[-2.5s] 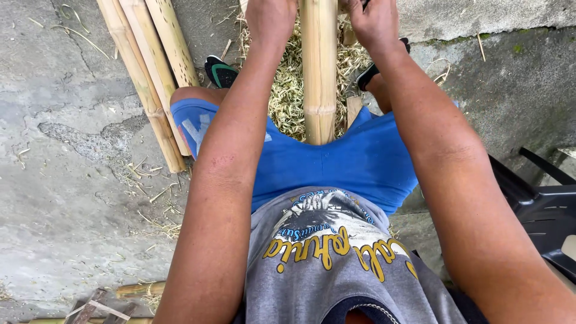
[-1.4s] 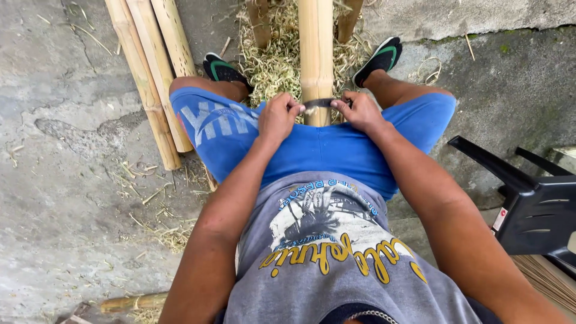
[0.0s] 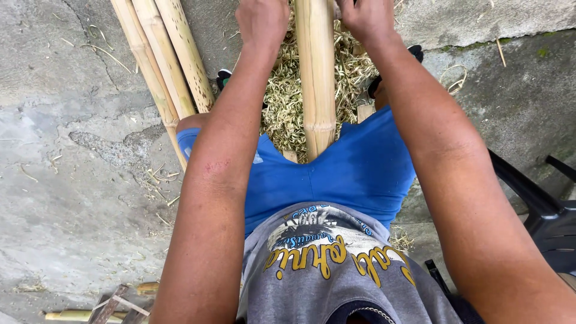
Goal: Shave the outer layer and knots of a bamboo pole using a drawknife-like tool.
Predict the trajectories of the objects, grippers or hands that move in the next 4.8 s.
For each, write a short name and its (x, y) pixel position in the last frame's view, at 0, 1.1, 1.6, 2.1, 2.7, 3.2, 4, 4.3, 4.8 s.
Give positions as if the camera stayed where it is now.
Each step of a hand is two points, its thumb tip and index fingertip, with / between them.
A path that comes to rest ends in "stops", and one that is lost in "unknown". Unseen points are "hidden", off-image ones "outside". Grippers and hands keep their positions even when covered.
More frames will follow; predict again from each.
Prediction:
curved sickle knife with black handle: hidden (322, 127) (329, 74) (337, 11) (324, 69) (322, 118) hidden hidden hidden
left hand: outside/(277, 2) (298, 130)/(289, 135) (276, 4)/(273, 11) unknown

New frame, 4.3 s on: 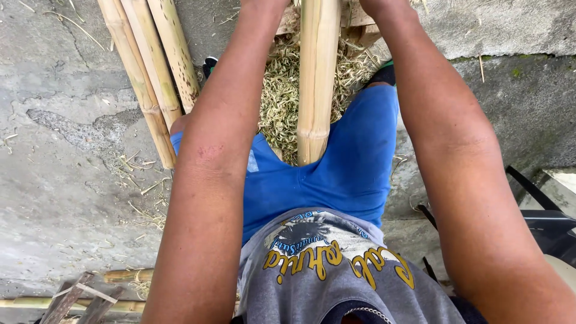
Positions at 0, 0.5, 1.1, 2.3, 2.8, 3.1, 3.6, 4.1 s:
curved sickle knife with black handle: hidden hidden (326, 110) outside (345, 0) (343, 4) (339, 9) (335, 69)

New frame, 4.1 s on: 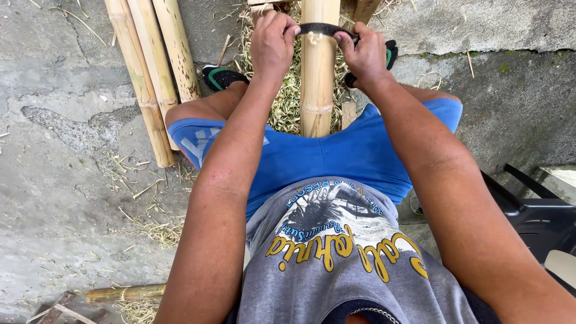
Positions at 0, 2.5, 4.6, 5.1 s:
curved sickle knife with black handle: (326, 29) outside outside outside
left hand: (297, 24)/(293, 28) outside unknown
right hand: (334, 32)/(353, 41) outside outside outside/(355, 10)

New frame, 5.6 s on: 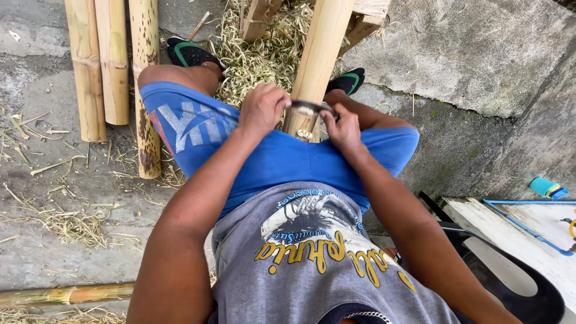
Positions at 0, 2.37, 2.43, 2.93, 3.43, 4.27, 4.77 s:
curved sickle knife with black handle: (311, 106) outside (334, 4) (322, 43) (302, 103) hidden hidden
right hand: (324, 109)/(330, 113) (347, 9)/(360, 27) (344, 14)/(359, 32) (328, 49)/(344, 65) (312, 105)/(324, 111) unknown

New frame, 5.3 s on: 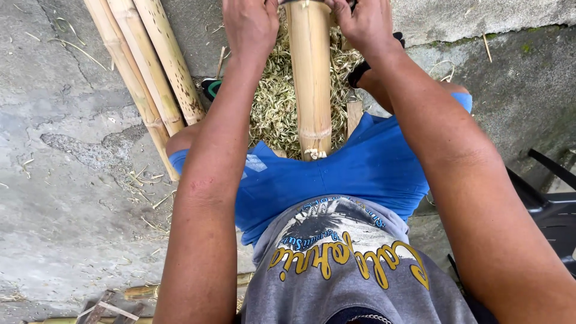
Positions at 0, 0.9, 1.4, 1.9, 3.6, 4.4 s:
curved sickle knife with black handle: (320, 1) (326, 106) (382, 61) (400, 46) (333, 19) (332, 43)
left hand: outside/(269, 3) (302, 143)/(289, 127) (338, 92)/(290, 73) (335, 32)/outside (306, 20)/(296, 21) (308, 98)/(281, 83)

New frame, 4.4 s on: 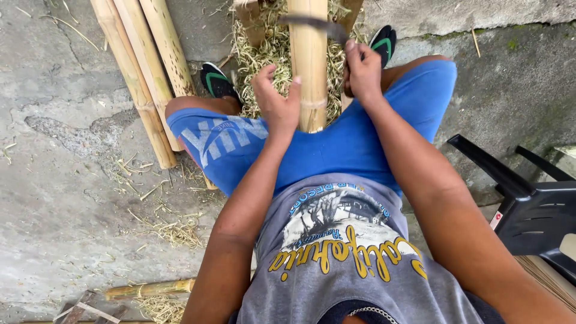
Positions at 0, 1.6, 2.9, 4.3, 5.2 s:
curved sickle knife with black handle: (328, 27) outside outside (315, 116) outside
thick shaved bamboo pole: (310, 58) (310, 58) (310, 58) (310, 58) (306, 43)
left hand: (304, 81)/(277, 66) outside outside (292, 119)/(290, 117) (317, 100)/(310, 74)

